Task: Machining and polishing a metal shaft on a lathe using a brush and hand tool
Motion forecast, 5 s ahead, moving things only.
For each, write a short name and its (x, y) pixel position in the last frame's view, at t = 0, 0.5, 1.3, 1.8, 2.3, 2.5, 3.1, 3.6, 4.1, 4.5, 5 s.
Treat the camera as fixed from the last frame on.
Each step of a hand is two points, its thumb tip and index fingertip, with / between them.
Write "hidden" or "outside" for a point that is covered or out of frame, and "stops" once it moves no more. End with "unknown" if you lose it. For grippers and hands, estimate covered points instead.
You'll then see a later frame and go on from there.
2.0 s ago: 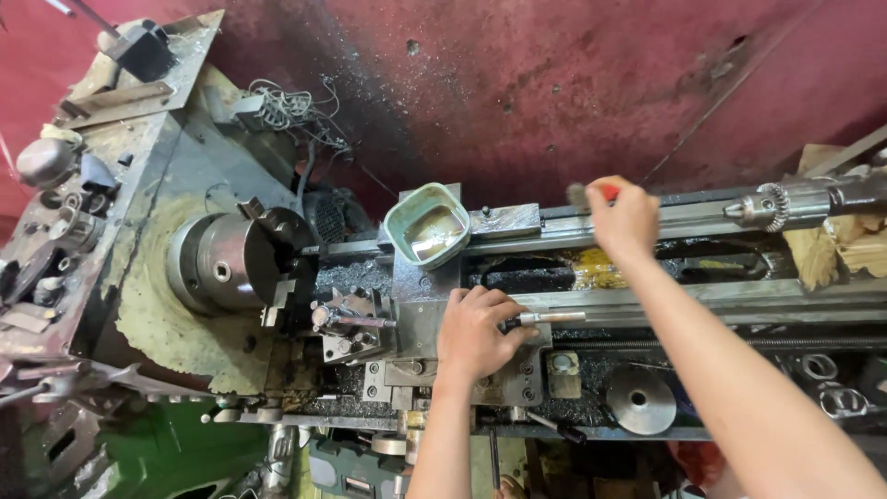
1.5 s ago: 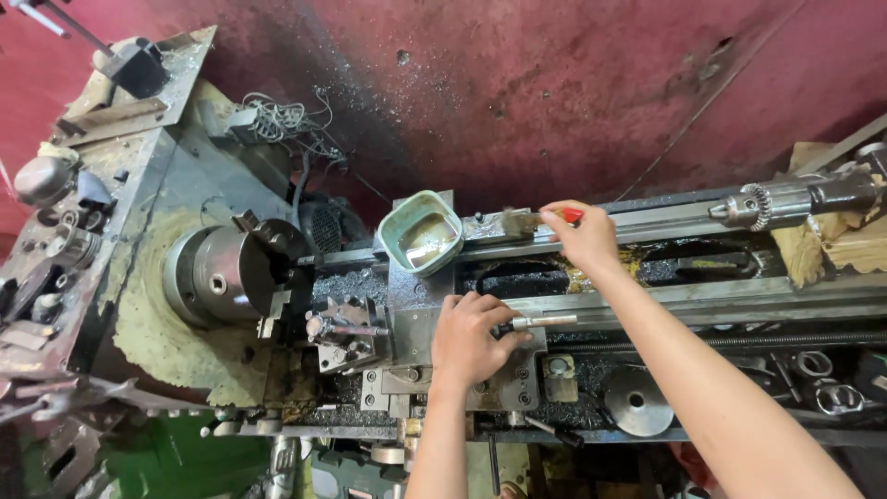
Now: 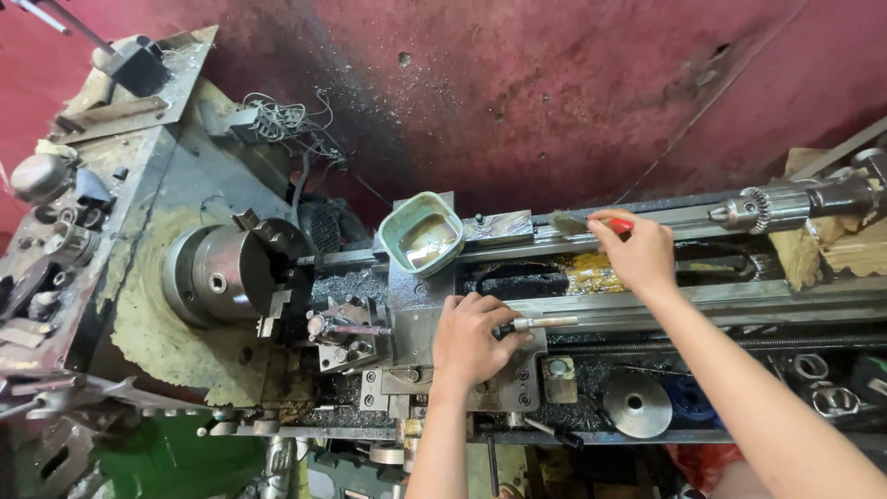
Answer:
red-handled paintbrush: (592, 225) (623, 225) (624, 228) (573, 218) (613, 218) (571, 221) (689, 226) (650, 225) (650, 215) (589, 228) (570, 222)
right hand: (591, 225)/(591, 218) (621, 226)/(625, 224) (617, 233)/(621, 231) (577, 213)/(578, 213) (609, 217)/(611, 218) (576, 223)/(575, 222) (687, 230)/(689, 228) (641, 228)/(646, 229) (644, 219)/(647, 217) (582, 234)/(586, 233) (573, 217)/(572, 219)

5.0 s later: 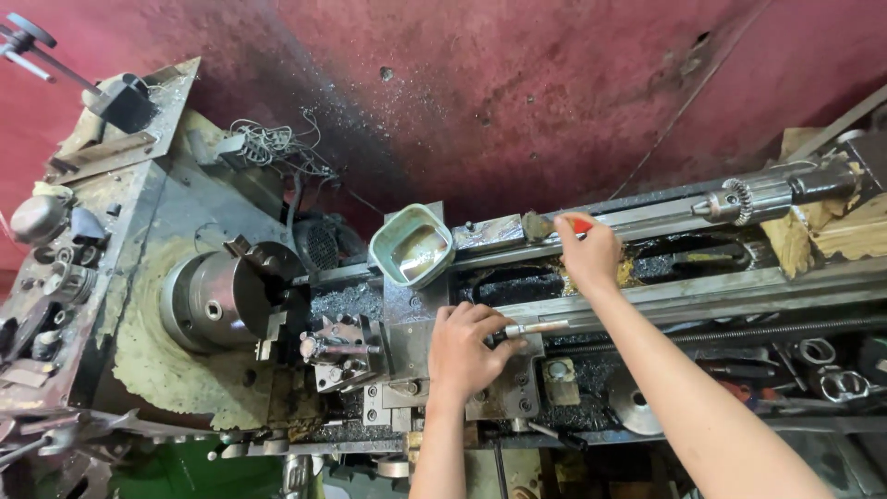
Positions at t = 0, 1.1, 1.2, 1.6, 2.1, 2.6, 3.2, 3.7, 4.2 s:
red-handled paintbrush: (557, 225) (592, 268) (555, 274) (533, 269) (741, 243) (604, 268) (642, 310) (820, 294) (606, 314)
right hand: (560, 219)/(560, 221) (586, 273)/(583, 270) (548, 279)/(547, 274) (534, 276)/(532, 270) (739, 240)/(742, 238) (599, 275)/(593, 268) (651, 304)/(651, 303) (827, 291)/(826, 289) (599, 314)/(601, 316)

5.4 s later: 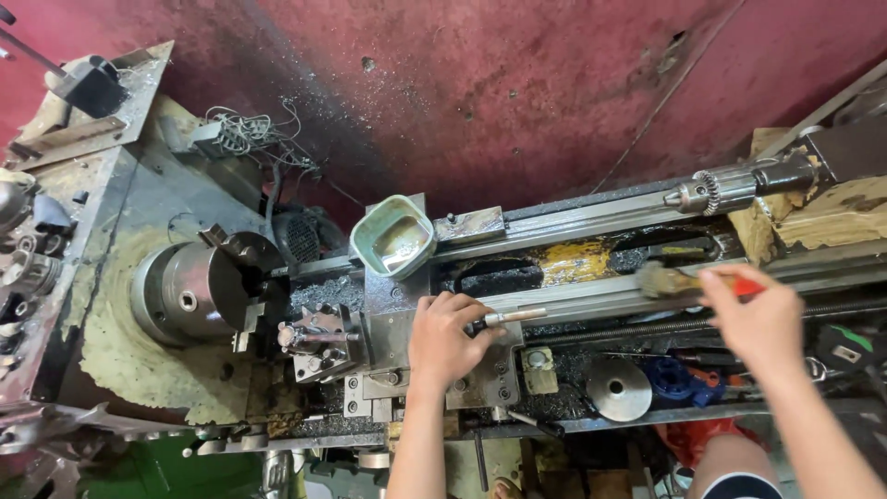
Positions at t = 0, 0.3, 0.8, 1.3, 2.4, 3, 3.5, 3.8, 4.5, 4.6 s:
red-handled paintbrush: (697, 284) (571, 300) (625, 292) (693, 275) (768, 271) (573, 292) (560, 291) (670, 288) (677, 290) (730, 284)
right hand: (702, 275)/(699, 276) (563, 296)/(570, 296) (630, 282)/(628, 283) (700, 268)/(703, 271) (771, 259)/(783, 265) (570, 283)/(576, 287) (564, 283)/(565, 285) (677, 282)/(676, 286) (692, 282)/(690, 285) (742, 276)/(742, 281)

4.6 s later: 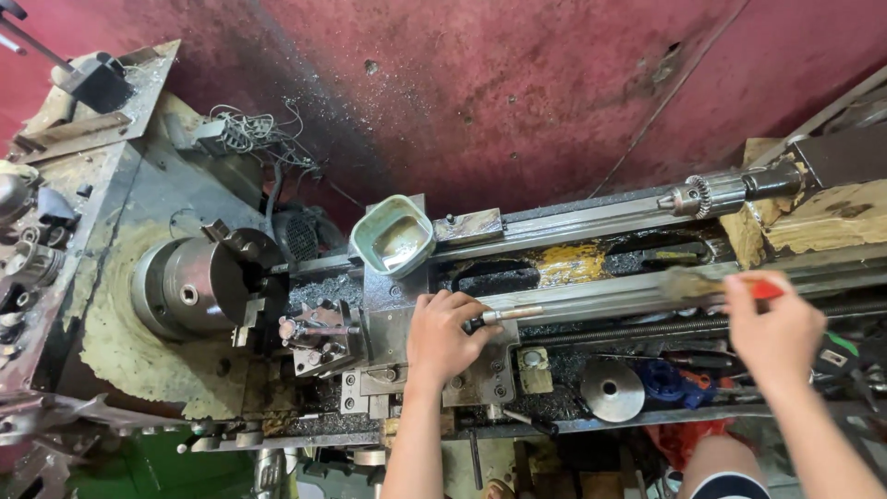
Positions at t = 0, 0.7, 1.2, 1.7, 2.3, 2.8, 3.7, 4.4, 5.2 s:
red-handled paintbrush: (721, 287) (727, 318) (607, 305) (564, 314) (578, 294) (670, 292) (692, 289) (596, 299) (514, 271)
right hand: (732, 279)/(732, 283) (724, 324)/(726, 305) (604, 315)/(601, 312) (563, 322)/(560, 322) (589, 303)/(579, 296) (680, 291)/(677, 290) (700, 284)/(700, 284) (591, 304)/(595, 306) (518, 262)/(515, 264)

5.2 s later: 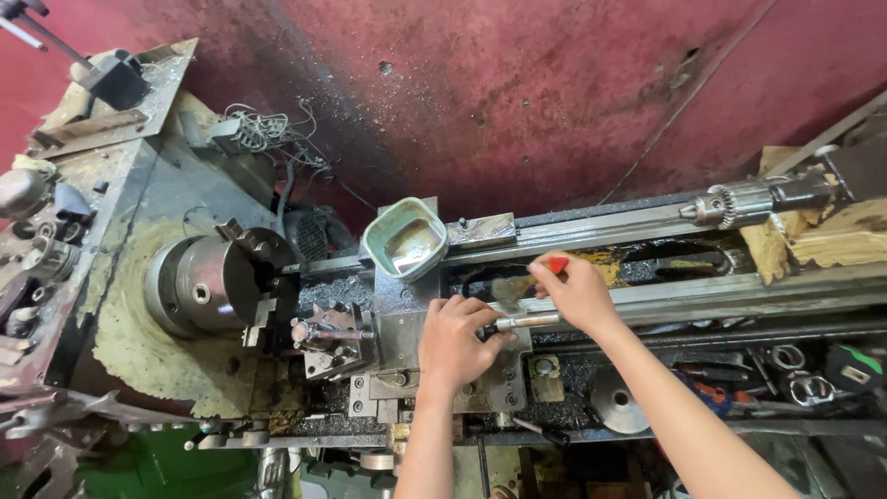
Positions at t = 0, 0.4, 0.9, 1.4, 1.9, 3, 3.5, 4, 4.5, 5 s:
red-handled paintbrush: (531, 279) (508, 285) (600, 320) (600, 387) (507, 366) (497, 372) (512, 393) (498, 396) (495, 390) (498, 384)
left hand: (509, 337)/(502, 322) (511, 337)/(503, 321) (509, 337)/(500, 321) (487, 357)/(469, 304) (480, 369)/(457, 302) (461, 372)/(459, 302) (461, 370)/(452, 294) (450, 363)/(452, 297) stops
right hand: (534, 269)/(532, 271) (510, 275)/(504, 279) (611, 321)/(603, 316) (627, 396)/(614, 383) (511, 384)/(509, 371) (503, 401)/(496, 381) (515, 408)/(508, 393) (500, 402)/(495, 395) (494, 402)/(492, 395) (498, 394)/(493, 383)

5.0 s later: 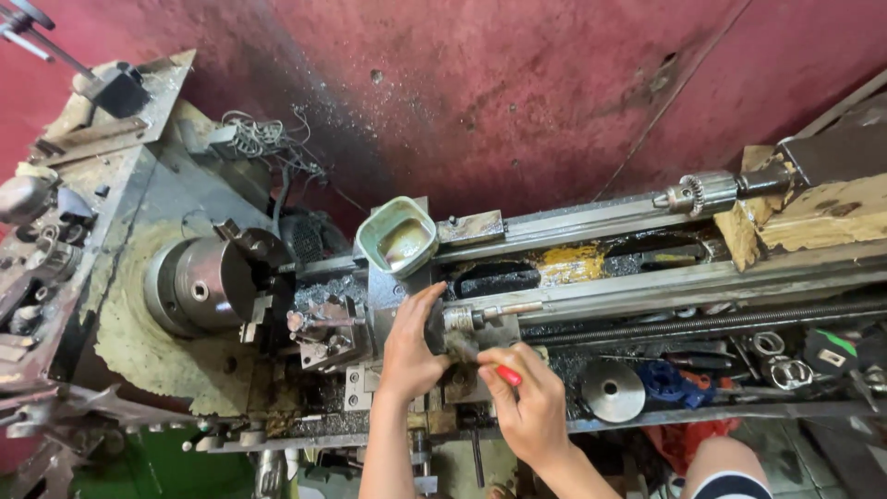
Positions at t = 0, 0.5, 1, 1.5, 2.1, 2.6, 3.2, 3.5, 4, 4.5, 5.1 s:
red-handled paintbrush: (486, 362) (503, 379) (492, 347) (507, 383) (497, 366) (509, 373) (519, 387) (519, 392) (521, 398) (527, 374) (509, 386)
metal compound slide crank handle: (496, 312) (496, 312) (496, 312) (496, 312) (496, 312) (496, 312) (503, 312) (509, 318) (512, 335) stops
left hand: (447, 354)/(444, 287) (460, 351)/(443, 285) (452, 359)/(443, 287) (458, 357)/(444, 286) (455, 358)/(444, 287) (460, 358)/(458, 297) (504, 319)/(503, 301) (509, 326)/(507, 309) (513, 334)/(518, 324) (464, 368)/(447, 292) (459, 363)/(457, 307)
right hand: (486, 370)/(482, 362) (510, 390)/(505, 381) (501, 369)/(494, 357) (508, 387)/(503, 382) (501, 382)/(495, 373) (515, 391)/(508, 376) (521, 393)/(514, 383) (519, 399)/(514, 389) (517, 401)/(511, 389) (530, 389)/(522, 372) (510, 397)/(506, 387)

